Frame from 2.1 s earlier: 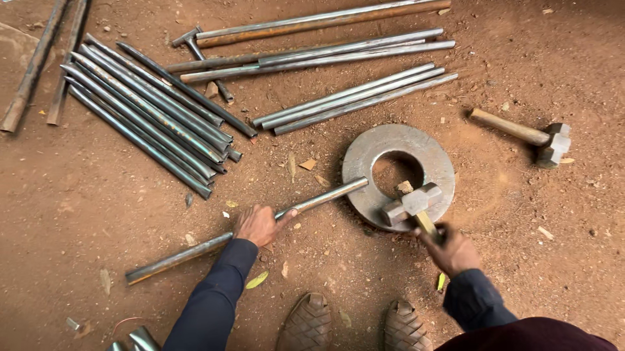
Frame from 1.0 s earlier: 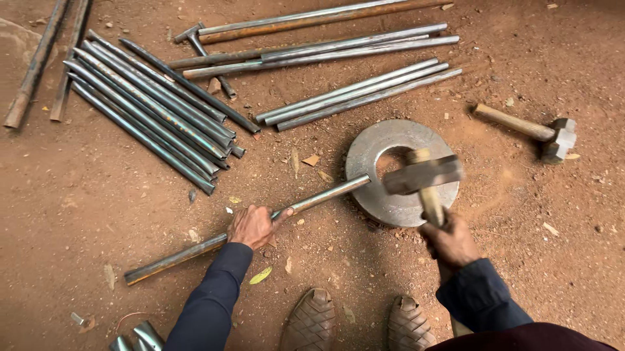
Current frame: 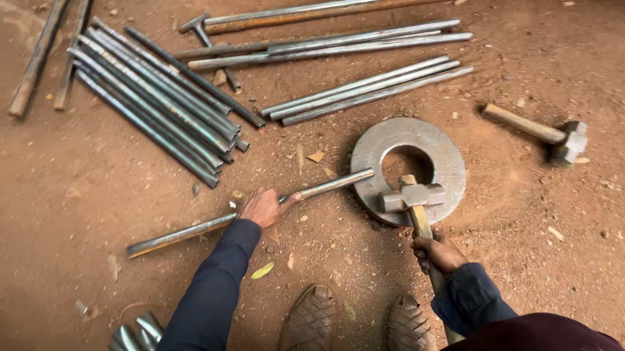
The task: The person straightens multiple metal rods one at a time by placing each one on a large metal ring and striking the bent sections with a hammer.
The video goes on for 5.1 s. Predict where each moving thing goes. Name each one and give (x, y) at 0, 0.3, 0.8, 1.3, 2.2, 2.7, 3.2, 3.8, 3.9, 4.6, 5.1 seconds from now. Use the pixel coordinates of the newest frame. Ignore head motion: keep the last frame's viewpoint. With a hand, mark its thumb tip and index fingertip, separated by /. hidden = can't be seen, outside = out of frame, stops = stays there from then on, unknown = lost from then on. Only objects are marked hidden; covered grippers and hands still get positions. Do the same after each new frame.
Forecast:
long-handled sledgehammer: (422, 226) (421, 223) (417, 216) (415, 218) (462, 127) (441, 144) (397, 181) (473, 127) (391, 180) (396, 177) (434, 128)
steel pipe with a rust stripe: (253, 213) (266, 210) (277, 208) (272, 207) (245, 204) (248, 207) (245, 206) (242, 214) (238, 212) (241, 208) (244, 211)
right hand: (413, 241)/(416, 241) (411, 240)/(412, 245) (405, 237)/(405, 232) (408, 242)/(398, 238) (441, 156)/(440, 157) (434, 161)/(432, 169) (396, 187)/(403, 200) (436, 159)/(434, 156) (396, 187)/(401, 185) (402, 177)/(401, 189) (423, 147)/(417, 161)

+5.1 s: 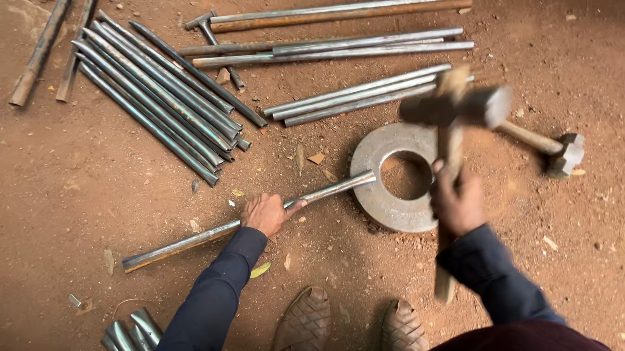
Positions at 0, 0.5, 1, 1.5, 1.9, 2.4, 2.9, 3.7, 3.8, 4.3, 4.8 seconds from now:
long-handled sledgehammer: (450, 149) (419, 232) (423, 232) (413, 228) (413, 222) (426, 214) (403, 192) (403, 197) (416, 181) (405, 210) (421, 239)
steel pipe with a rust stripe: (250, 221) (251, 213) (247, 219) (250, 218) (271, 214) (241, 224) (237, 219) (234, 227) (238, 222) (234, 223) (245, 222)
left hand: (304, 203)/(274, 217) (293, 203)/(275, 210) (291, 207)/(274, 212) (294, 208)/(266, 213) (297, 209)/(272, 220) (289, 212)/(263, 214) (294, 209)/(262, 219) (294, 211)/(263, 217) (292, 211)/(262, 219) (289, 216)/(259, 222) (265, 225)/(258, 208)
right hand: (439, 167)/(431, 181) (414, 245)/(421, 266) (419, 245)/(424, 259) (413, 249)/(429, 259) (406, 237)/(418, 237) (422, 234)/(416, 237) (402, 194)/(403, 210) (394, 204)/(396, 210) (405, 195)/(405, 205) (398, 220)/(401, 230) (418, 250)/(413, 264)

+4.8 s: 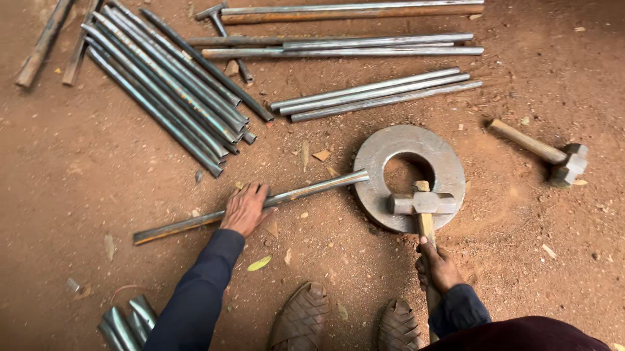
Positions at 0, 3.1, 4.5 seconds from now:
long-handled sledgehammer: (427, 230) hidden (426, 207)
steel pipe with a rust stripe: (253, 207) (164, 74) (164, 74)
steel pipe with one rusty side: (387, 101) (355, 41) (423, 42)
left hand: (273, 210)/(266, 193) (298, 104)/(290, 97) (357, 128)/(348, 124)

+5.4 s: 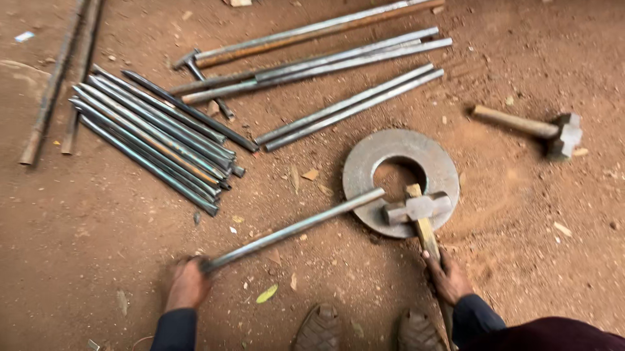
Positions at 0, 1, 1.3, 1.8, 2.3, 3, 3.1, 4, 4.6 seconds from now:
long-handled sledgehammer: (426, 234) (436, 229) (435, 223) (440, 178) (480, 127) (481, 125) (523, 117) (419, 186) (436, 174)
steel pipe with one rusty side: (296, 229) (265, 254) (264, 254) (258, 250) (264, 245) (262, 247) (260, 247) (262, 245) (257, 253)
left hand: (218, 274)/(211, 260) (289, 236)/(282, 240) (296, 236)/(279, 245) (296, 226)/(271, 246) (297, 228)/(271, 244) (298, 227)/(274, 239) (298, 227)/(273, 239) (299, 227)/(274, 239) (296, 231)/(270, 246)
right hand: (429, 257)/(432, 252) (440, 246)/(436, 248) (424, 238)/(432, 244) (424, 200)/(424, 193) (472, 142)/(463, 150) (483, 133)/(467, 154) (533, 118)/(500, 137) (414, 190)/(412, 201) (424, 186)/(422, 202)

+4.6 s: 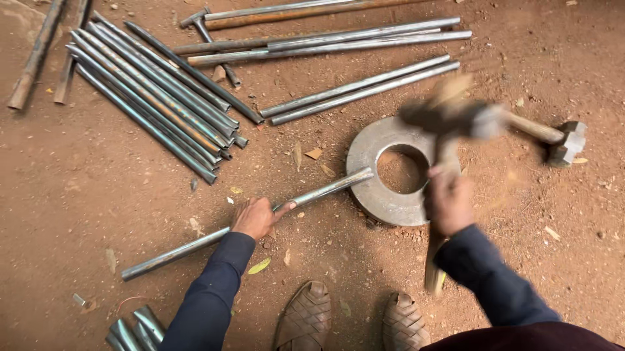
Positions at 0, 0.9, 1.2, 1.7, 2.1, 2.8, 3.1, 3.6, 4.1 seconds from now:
long-handled sledgehammer: (446, 159) (455, 149) (415, 165) (397, 178) (438, 139) (428, 219) (431, 225) (439, 210) (439, 210)
steel pipe with one rusty side: (250, 224) (246, 227) (241, 231) (237, 230) (240, 229) (242, 216) (254, 218) (148, 109) (295, 187)
left hand: (292, 206)/(264, 219) (288, 208)/(270, 215) (289, 209)/(264, 221) (285, 212)/(268, 210) (285, 210)/(266, 212) (274, 214)/(255, 210) (253, 220)/(235, 210) (190, 111)/(185, 115) (282, 181)/(278, 187)
right hand: (431, 172)/(425, 188) (440, 159)/(435, 168) (413, 175)/(411, 189) (393, 178)/(392, 193) (435, 152)/(425, 172) (424, 220)/(424, 240) (432, 231)/(430, 250) (400, 162)/(416, 134) (346, 182)/(335, 162)

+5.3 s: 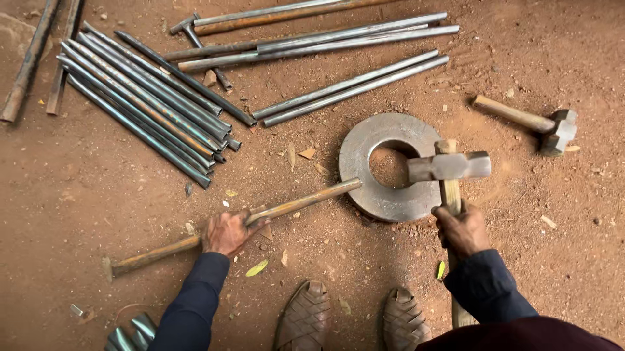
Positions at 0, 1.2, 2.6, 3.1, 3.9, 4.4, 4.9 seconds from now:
long-handled sledgehammer: (451, 198) (449, 201) (422, 230) (421, 227) (415, 224) (440, 147) (403, 158)
steel pipe with one rusty side: (237, 225) (235, 228) (239, 226) (256, 216) (266, 211) (234, 221) (232, 220)
left hand: (264, 224)/(250, 216) (269, 234)/(250, 224) (276, 215)/(256, 224) (286, 210)/(259, 214) (286, 205)/(263, 216) (273, 207)/(244, 223) (273, 207)/(244, 224)
right hand: (435, 212)/(439, 216) (438, 218)/(437, 215) (415, 244)/(418, 239) (425, 240)/(412, 241) (388, 231)/(386, 238) (418, 180)/(422, 173) (393, 179)/(397, 174)

